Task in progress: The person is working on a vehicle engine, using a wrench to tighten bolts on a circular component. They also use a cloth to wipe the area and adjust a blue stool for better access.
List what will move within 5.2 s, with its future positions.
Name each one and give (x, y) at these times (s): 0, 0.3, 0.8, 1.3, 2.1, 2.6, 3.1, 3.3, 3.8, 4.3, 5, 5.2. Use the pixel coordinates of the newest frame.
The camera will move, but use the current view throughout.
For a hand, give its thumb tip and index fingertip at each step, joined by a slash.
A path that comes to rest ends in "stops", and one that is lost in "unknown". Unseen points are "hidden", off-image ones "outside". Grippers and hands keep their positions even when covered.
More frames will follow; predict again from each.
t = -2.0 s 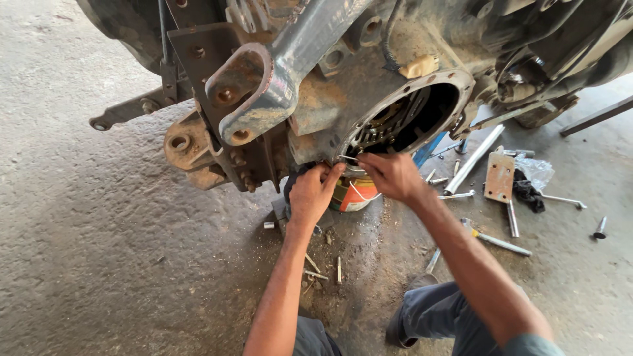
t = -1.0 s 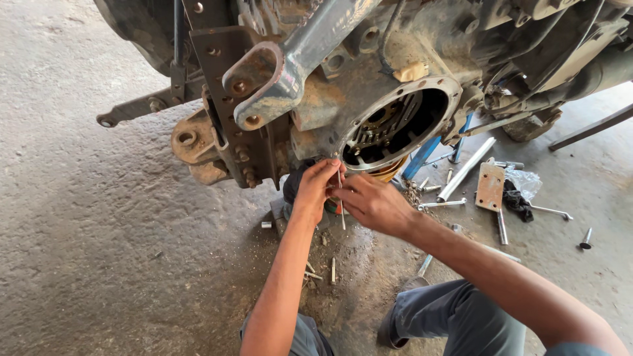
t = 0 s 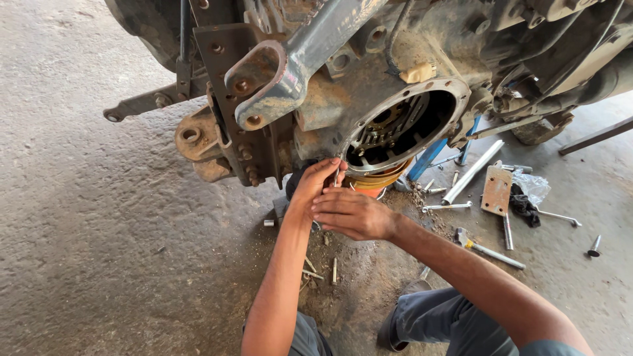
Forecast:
thin metal scraper blade: (335, 182) (332, 177) (330, 171) (335, 168) (365, 163) (384, 160) (371, 187) (365, 193) (341, 189) (327, 188) (314, 178) (312, 174)
left hand: (336, 160)/(343, 167) (335, 158)/(340, 164) (329, 157)/(330, 162) (326, 160)/(335, 165) (325, 151)/(331, 154) (368, 163)/(379, 164) (356, 172)/(360, 180) (364, 180)/(360, 191) (341, 172)/(338, 178) (321, 175)/(320, 178) (306, 187)/(308, 188) (296, 180)/(300, 174)
right hand: (324, 231)/(314, 217) (318, 219)/(310, 211) (305, 216)/(308, 207) (307, 211)/(313, 200) (322, 155)/(318, 152) (428, 153)/(411, 154) (387, 199)/(378, 189) (368, 207)/(360, 208) (343, 197)/(337, 203) (325, 192)/(319, 196) (322, 172)/(320, 174) (318, 171)/(317, 174)

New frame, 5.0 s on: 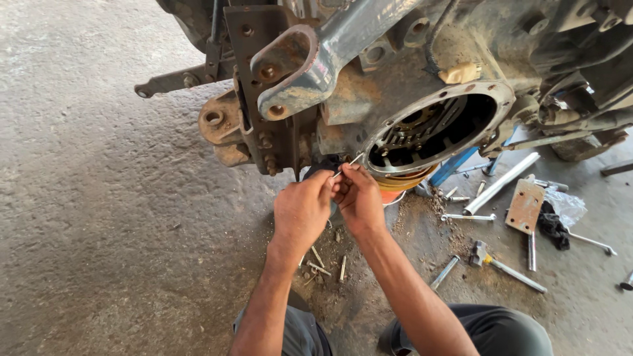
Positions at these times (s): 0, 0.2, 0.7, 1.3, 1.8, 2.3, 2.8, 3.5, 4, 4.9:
thin metal scraper blade: (340, 172) (338, 167) (343, 180) (339, 176) (340, 175) (342, 176) (347, 176) (366, 186) (391, 154) (377, 160)
left hand: (331, 180)/(332, 182) (322, 172)/(325, 166) (332, 194)/(331, 197) (322, 186)/(328, 182) (324, 189)/(327, 192) (327, 189)/(332, 202) (335, 189)/(341, 205) (357, 193)/(356, 213) (372, 203)/(378, 219) (341, 168)/(350, 175)
right hand: (348, 166)/(347, 169) (345, 165)/(344, 168) (350, 173)/(346, 178) (345, 170)/(341, 177) (347, 169)/(345, 173) (347, 170)/(342, 172) (350, 172)/(344, 167) (370, 170)/(363, 172) (401, 154)/(390, 160) (381, 161)/(381, 161)

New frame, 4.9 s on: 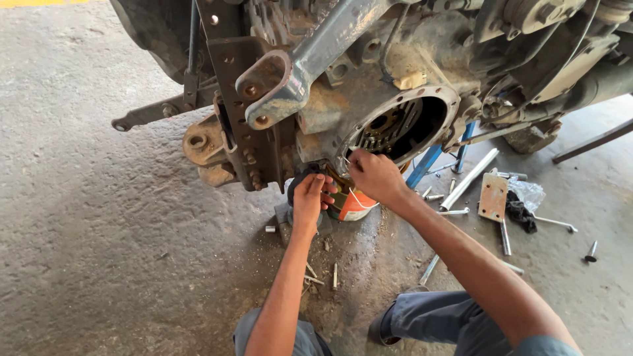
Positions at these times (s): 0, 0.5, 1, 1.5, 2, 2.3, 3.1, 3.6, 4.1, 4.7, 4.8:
left hand: (320, 176)/(329, 182) (325, 178)/(333, 184) (326, 179)/(331, 184) (323, 179)/(330, 184) (325, 177)/(331, 181) (323, 178)/(328, 183) (329, 185)/(331, 159) (328, 181)/(334, 159) (326, 178)/(332, 161) (328, 187)/(333, 163) (328, 187)/(332, 163)
right hand: (354, 164)/(354, 164) (357, 170)/(360, 170) (355, 166)/(358, 169) (364, 173)/(363, 174) (359, 170)/(352, 163) (356, 173)/(351, 167) (360, 167)/(351, 160) (375, 170)/(358, 160) (369, 175)/(364, 167) (372, 172)/(357, 161) (369, 170)/(355, 161)

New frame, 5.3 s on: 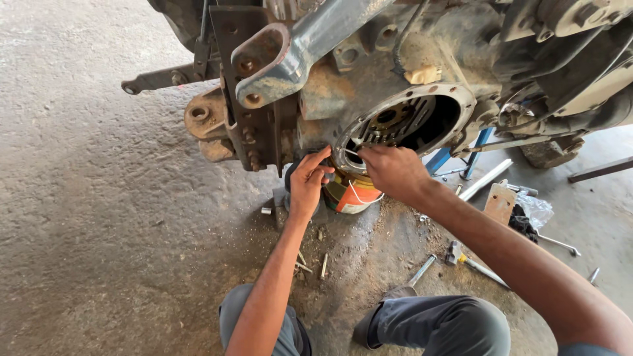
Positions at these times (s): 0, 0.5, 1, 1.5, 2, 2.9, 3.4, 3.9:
thin metal scraper blade: (358, 154) (346, 149) (352, 158) (348, 159) (354, 156) (348, 157) (347, 154) (336, 185)
left hand: (321, 170)/(328, 149) (323, 169)/(329, 148) (322, 171)/(328, 148) (322, 170)/(329, 147) (322, 170)/(330, 146) (325, 168)/(331, 145) (323, 167)/(329, 145) (333, 159)/(339, 168)
right hand: (368, 161)/(364, 156) (347, 155)/(349, 154) (352, 159)/(348, 148) (354, 164)/(347, 153) (361, 159)/(353, 150) (355, 165)/(349, 153) (350, 160)/(349, 153) (341, 166)/(341, 163)

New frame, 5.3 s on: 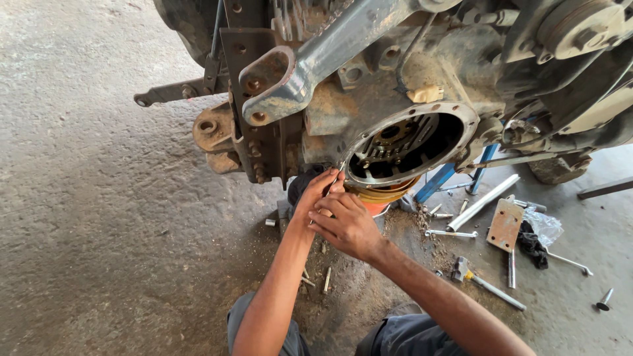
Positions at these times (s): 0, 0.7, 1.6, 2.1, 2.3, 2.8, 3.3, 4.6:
thin metal scraper blade: (331, 185) (332, 188) (349, 174) (359, 166) (378, 157) (381, 174) (375, 181) (378, 180)
left hand: (334, 173)/(338, 175) (338, 169)/(344, 175) (336, 167)/(350, 165) (346, 165)/(353, 165) (353, 164)/(358, 163) (371, 178)/(377, 174) (357, 175)/(364, 174) (335, 182)/(339, 177)
right hand: (313, 227)/(312, 215) (323, 224)/(317, 211) (332, 190)/(335, 180) (374, 156)/(369, 158) (397, 152)/(387, 156) (417, 175)/(411, 175) (389, 190)/(384, 183) (388, 186)/(386, 177)

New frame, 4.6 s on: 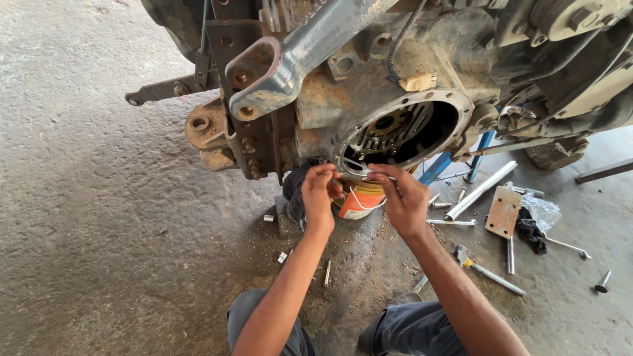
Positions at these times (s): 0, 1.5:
thin metal scraper blade: (370, 170) (348, 169)
right hand: (380, 175)/(377, 167) (354, 187)/(350, 177)

